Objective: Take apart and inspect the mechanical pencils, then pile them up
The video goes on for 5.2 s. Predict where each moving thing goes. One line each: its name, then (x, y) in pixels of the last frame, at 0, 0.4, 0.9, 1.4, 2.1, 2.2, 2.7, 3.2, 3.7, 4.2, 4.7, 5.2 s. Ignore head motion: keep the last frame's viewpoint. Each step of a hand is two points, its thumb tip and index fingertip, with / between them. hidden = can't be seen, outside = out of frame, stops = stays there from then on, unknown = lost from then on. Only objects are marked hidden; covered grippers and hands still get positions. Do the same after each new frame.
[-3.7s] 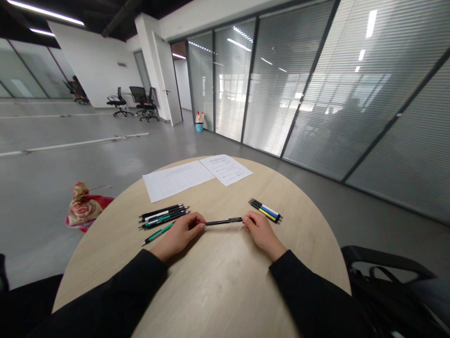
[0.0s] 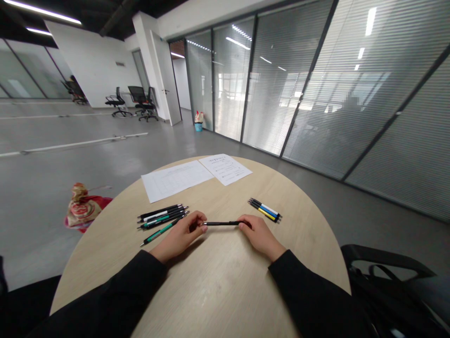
black mechanical pencil: (224, 223) (224, 224) (224, 224) (224, 224) (225, 222) (225, 222) (226, 223) (226, 221) (231, 214) (230, 216) (228, 217) (227, 221)
small metal pencil tip: hidden hidden hidden hidden (200, 222) (200, 222) (201, 222) (201, 221) (204, 225) (206, 229) (209, 234) (209, 234)
thin pencil refill: hidden hidden hidden hidden hidden hidden hidden hidden (212, 211) (211, 214) (209, 217) (207, 223)
left hand: (208, 226)/(206, 226) (207, 224)/(204, 232) (208, 227)/(207, 224) (206, 224)/(205, 230) (205, 224)/(203, 225) (204, 224)/(203, 226) (206, 225)/(206, 227) (204, 223)/(206, 220) (205, 228)/(205, 228) (208, 233)/(213, 236) (203, 222)/(203, 217) (206, 222)/(205, 230)
right hand: (240, 225)/(236, 227) (240, 224)/(236, 226) (240, 225)/(236, 227) (240, 225)/(236, 227) (241, 224)/(236, 226) (241, 224)/(237, 225) (242, 223)/(237, 224) (243, 223)/(238, 224) (247, 217)/(242, 218) (246, 218)/(241, 219) (245, 219)/(240, 220) (244, 221)/(238, 222)

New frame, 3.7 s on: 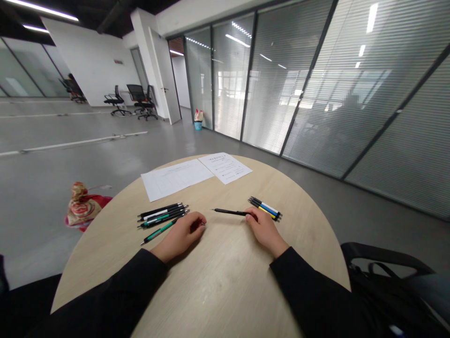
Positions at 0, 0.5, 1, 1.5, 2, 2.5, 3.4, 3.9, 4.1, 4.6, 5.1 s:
small metal pencil tip: (203, 224) (206, 228) (208, 233) stops
thin pencil refill: (212, 209) (211, 212) (209, 216) (207, 221) (207, 212) (208, 211) (213, 217) (214, 219) (214, 220) stops
left hand: (205, 227)/(205, 226) (208, 232)/(213, 234) (203, 221)/(203, 216) (206, 221)/(205, 229) (194, 212)/(194, 217) (197, 215)/(197, 219) (203, 219)/(202, 224) (204, 220)/(203, 226) stops
right hand: (247, 216)/(242, 217) (246, 217)/(241, 218) (245, 218)/(240, 219) (244, 220)/(238, 221) (250, 214)/(245, 213) (247, 218)/(244, 216) (249, 223)/(243, 223) (244, 224)/(243, 224) (244, 223)/(243, 225) (246, 222)/(246, 225) (243, 222)/(241, 219)

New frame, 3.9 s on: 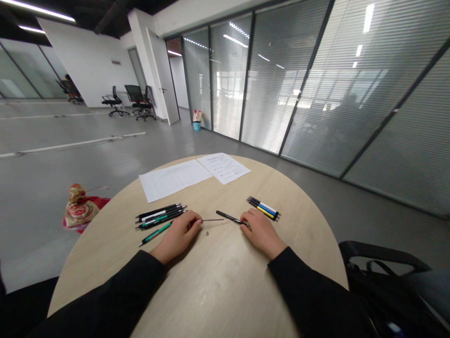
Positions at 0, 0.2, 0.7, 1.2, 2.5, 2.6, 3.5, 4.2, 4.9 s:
thin pencil refill: (212, 220) (212, 221) (213, 221) (214, 223) (225, 223) (227, 223) (225, 228) stops
right hand: (243, 225)/(242, 224) (242, 223)/(241, 225) (245, 222)/(245, 225) (241, 222)/(239, 219) (239, 225)/(238, 229) (241, 226)/(239, 230) (240, 230)/(238, 234) (242, 222)/(241, 228) (249, 218)/(245, 221)

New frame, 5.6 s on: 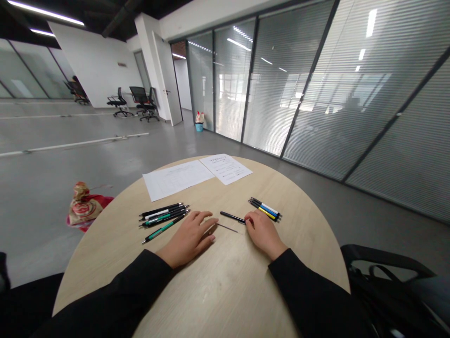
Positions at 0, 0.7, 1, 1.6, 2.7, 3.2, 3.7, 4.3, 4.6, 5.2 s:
thin pencil refill: (226, 228) (231, 239) (229, 244) (230, 245) (207, 212) (205, 213) (212, 218) (210, 217) (211, 219) hidden
left hand: (214, 235)/(220, 223) (220, 238)/(223, 238) (221, 239)/(219, 244) (220, 240)/(219, 244) (198, 219)/(203, 218) (198, 220)/(202, 219) (199, 221)/(205, 222) (204, 220)/(204, 223) (205, 222)/(206, 224) (207, 226)/(208, 230)

